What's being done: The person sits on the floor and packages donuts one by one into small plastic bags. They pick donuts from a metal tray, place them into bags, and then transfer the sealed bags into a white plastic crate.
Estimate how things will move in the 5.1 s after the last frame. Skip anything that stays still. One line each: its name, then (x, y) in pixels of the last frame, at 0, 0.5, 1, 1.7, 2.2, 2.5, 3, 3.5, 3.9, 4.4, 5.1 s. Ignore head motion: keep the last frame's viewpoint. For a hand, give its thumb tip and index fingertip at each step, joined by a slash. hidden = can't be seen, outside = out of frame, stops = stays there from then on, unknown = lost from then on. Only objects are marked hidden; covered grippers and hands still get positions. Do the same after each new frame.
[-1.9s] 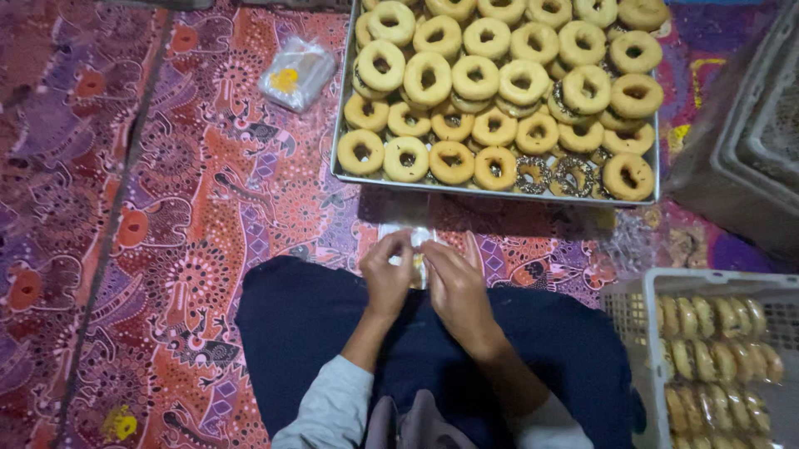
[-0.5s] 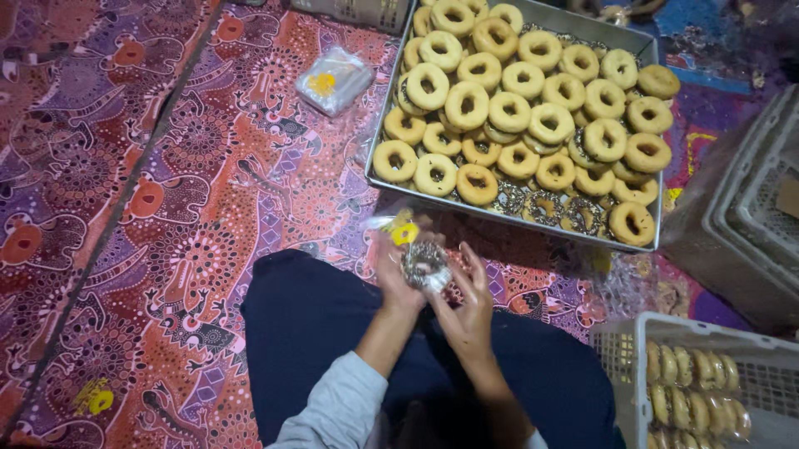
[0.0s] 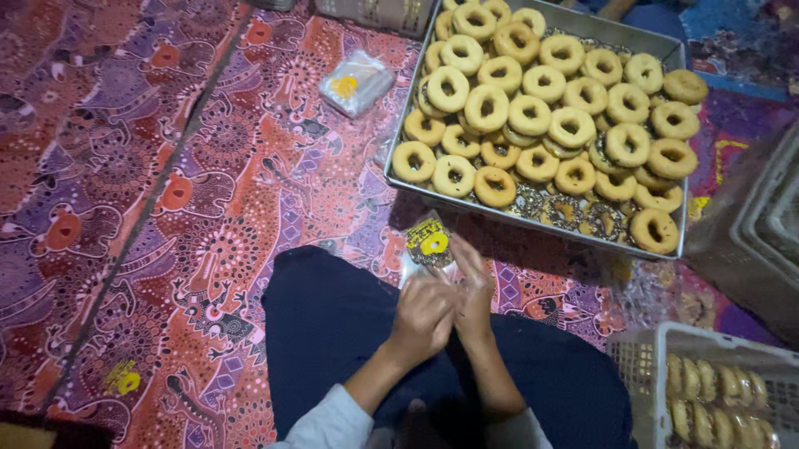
ring donut with chocolate sprinkles: (428, 244) (348, 347) (351, 335) (347, 337) (350, 301) (460, 266) (503, 287) stops
clear bag with yellow logo: (428, 243) (352, 330) (354, 329) (346, 337) (349, 302) (459, 266) (503, 287) stops
clear bag with yellow logo: hidden hidden hidden hidden hidden hidden (436, 246) (449, 262) (452, 274) (451, 286) (441, 252)
left hand: (458, 300)/(461, 291) (325, 306)/(330, 302) (337, 320)/(341, 315) (321, 307)/(332, 304) (332, 304)/(329, 315) (432, 256)/(425, 248) (445, 249)/(448, 242) (453, 262)/(452, 259) (452, 266)/(450, 260) (455, 278)/(455, 272) (429, 250)/(415, 225)
right hand: (438, 271)/(451, 237) (351, 322)/(352, 317) (361, 296)/(359, 281) (362, 299)/(345, 300) (371, 295)/(379, 300) (472, 252)/(473, 244) (472, 244)/(482, 231) (473, 259)/(474, 245) (474, 277)/(480, 261) (474, 286)/(472, 277) (444, 291)/(444, 267)

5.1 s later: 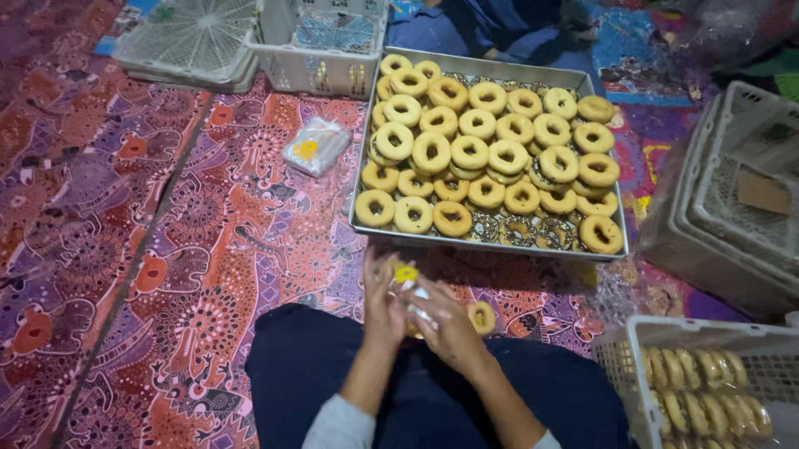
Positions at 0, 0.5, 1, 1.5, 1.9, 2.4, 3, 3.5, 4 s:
ring donut with chocolate sprinkles: (452, 218) (469, 218) (405, 294) (386, 288) (330, 376) (334, 365) (325, 383) (325, 329) (426, 316)
clear bag with yellow logo: (407, 279) (370, 271) (380, 277) (376, 286) (321, 359) (323, 357) (319, 380) (328, 325) (432, 312)
left hand: (396, 279)/(380, 257) (340, 262)/(363, 259) (341, 272)/(372, 246) (417, 362)/(398, 307) (309, 351)/(316, 346) (309, 358)/(314, 348) (282, 365)/(295, 361) (278, 340)/(283, 342) (404, 334)/(405, 334)
right hand: (414, 316)/(411, 292) (442, 228)/(484, 195) (401, 318)/(417, 277) (395, 312)/(400, 275) (338, 360)/(337, 356) (350, 312)/(337, 298) (332, 355)/(327, 355) (339, 304)/(341, 305) (428, 309)/(432, 284)

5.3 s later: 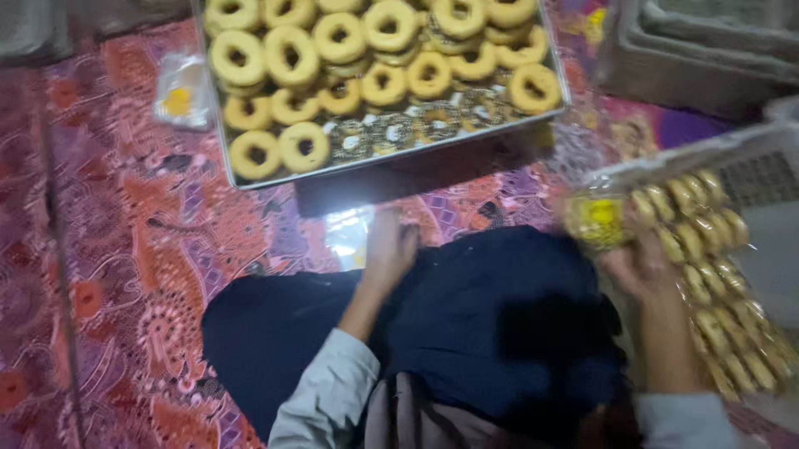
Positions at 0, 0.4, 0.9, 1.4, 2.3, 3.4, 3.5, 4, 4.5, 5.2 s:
ring donut with chocolate sprinkles: (534, 89) (534, 89) (534, 89) (534, 89) (420, 178) (220, 422) (226, 429) (211, 406) (244, 389) (333, 264)
clear bag with yellow logo: hidden (342, 239) (345, 252) (341, 199) (328, 203) (265, 373) (269, 379) (250, 371) (268, 369) (341, 261)
left hand: (414, 236)/(409, 226) (336, 246)/(333, 236) (331, 259)/(300, 237) (357, 245)/(345, 232) (278, 207)/(304, 186) (218, 385)/(224, 375) (218, 384)/(226, 373) (205, 385)/(208, 373) (215, 369)/(228, 360) (305, 279)/(296, 275)
right hand: (618, 223)/(599, 213) (586, 207)/(615, 188) (360, 235)/(356, 227) (369, 251)/(354, 233) (432, 199)/(446, 145) (249, 388)/(248, 382) (242, 396)/(237, 388) (284, 322)/(279, 306) (251, 341)/(242, 344) (337, 254)/(337, 240)

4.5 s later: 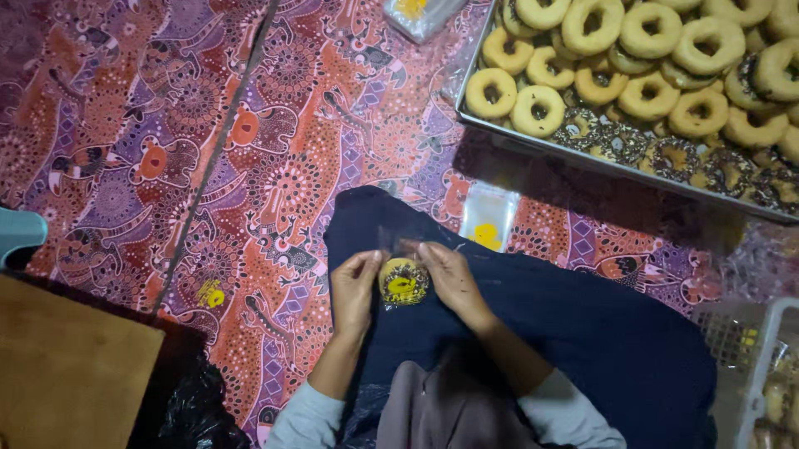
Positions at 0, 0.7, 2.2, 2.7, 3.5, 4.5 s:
ring donut with chocolate sprinkles: (402, 282) (494, 229) (551, 252) stops
pale ring donut with sprinkles: (538, 111) (538, 111) (538, 111) (538, 111) (536, 120) (458, 213)
clear bag with yellow logo: (402, 277) (492, 230) (551, 252) stops
clear bag with yellow logo: hidden hidden (519, 200) (510, 217) (439, 179) (432, 185)
left hand: (373, 248)/(384, 248) (473, 225)/(469, 216) (497, 193)/(498, 185) (501, 211)/(502, 202) (415, 160)/(421, 158) (403, 175)/(431, 151)
right hand: (420, 247)/(404, 243) (501, 220)/(505, 209) (535, 215)/(543, 197) (541, 233)/(543, 214) (516, 132)/(565, 99) (463, 236)/(487, 198)

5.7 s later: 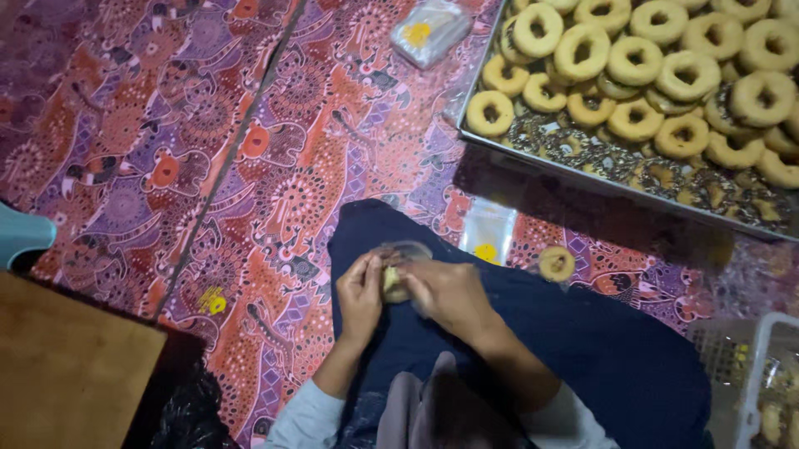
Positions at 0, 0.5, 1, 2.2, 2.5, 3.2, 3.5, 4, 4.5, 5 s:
ring donut with chocolate sprinkles: (556, 263) (556, 263) (556, 263) (556, 263) (556, 263) (594, 244) (620, 236) (551, 276) (573, 277) (582, 292)
pale ring donut with sprinkles: (395, 283) (404, 280) (390, 285) (416, 258) (530, 247) (594, 244) (617, 256) (558, 277) (566, 300) (586, 294)
clear bag with yellow logo: (556, 263) (556, 263) (556, 263) (556, 263) (556, 263) (593, 245) (616, 236) (548, 273) (565, 274) (572, 289)
clear bag with yellow logo: (401, 271) (404, 277) (389, 282) (411, 256) (524, 248) (584, 245) (606, 257) (550, 273) (555, 297) (576, 291)
left hand: (380, 260)/(391, 256) (391, 267)/(396, 258) (364, 256)/(366, 240) (391, 250)/(388, 262) (508, 251)/(508, 250) (549, 228)/(546, 236) (523, 212)/(526, 213) (545, 248)/(552, 233) (518, 250)/(550, 252) (565, 279)/(563, 263)
right hand: (412, 277)/(409, 267) (415, 254)/(408, 228) (417, 274)/(408, 258) (440, 266)/(441, 266) (533, 241)/(555, 231) (596, 239)/(592, 233) (606, 246)/(637, 225) (610, 284)/(612, 271) (579, 310)/(606, 300) (620, 292)/(638, 280)

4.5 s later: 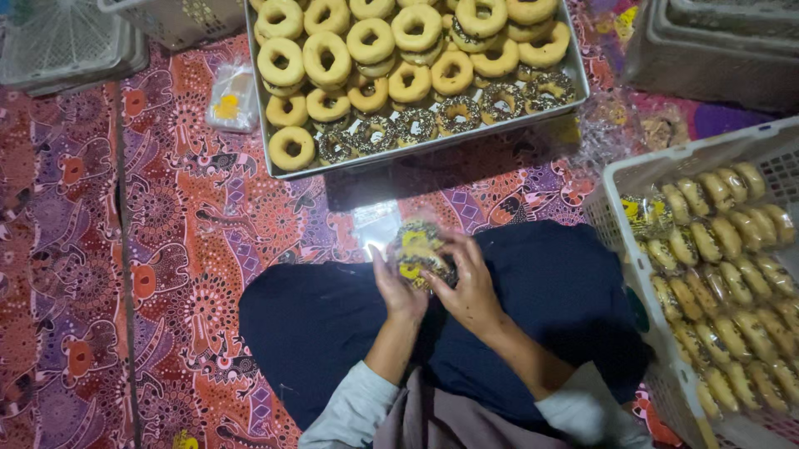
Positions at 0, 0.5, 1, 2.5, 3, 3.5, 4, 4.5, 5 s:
ring donut with chocolate sprinkles: (418, 243) (436, 251) (628, 258) (665, 255) (660, 243) stops
pale ring donut with sprinkles: (418, 268) (435, 251) (627, 258) (659, 256) (657, 248) stops
clear bag with yellow logo: (418, 243) (436, 251) (627, 258) (664, 256) hidden hidden hidden hidden hidden
clear bag with yellow logo: (418, 268) (435, 251) (627, 258) (659, 256) (656, 249) stops
clear bag with yellow logo: hidden hidden hidden (386, 223) (386, 223) (386, 223) (377, 227) (351, 227) (292, 223)
left hand: (366, 249)/(401, 231) (414, 250)/(412, 235) (471, 254)/(470, 251) (371, 230)/(366, 231) (372, 225)/(368, 223) (366, 226)/(363, 219) (373, 235)/(371, 226) (335, 216)/(326, 206) (289, 224)/(271, 211)
right hand: (432, 270)/(444, 249) (472, 229)/(479, 210) (640, 253)/(641, 233) (661, 211)/(675, 209) (658, 206)/(668, 200) (655, 253)/(682, 262) (419, 209)/(430, 177) (361, 225)/(358, 202) (317, 253)/(299, 237)

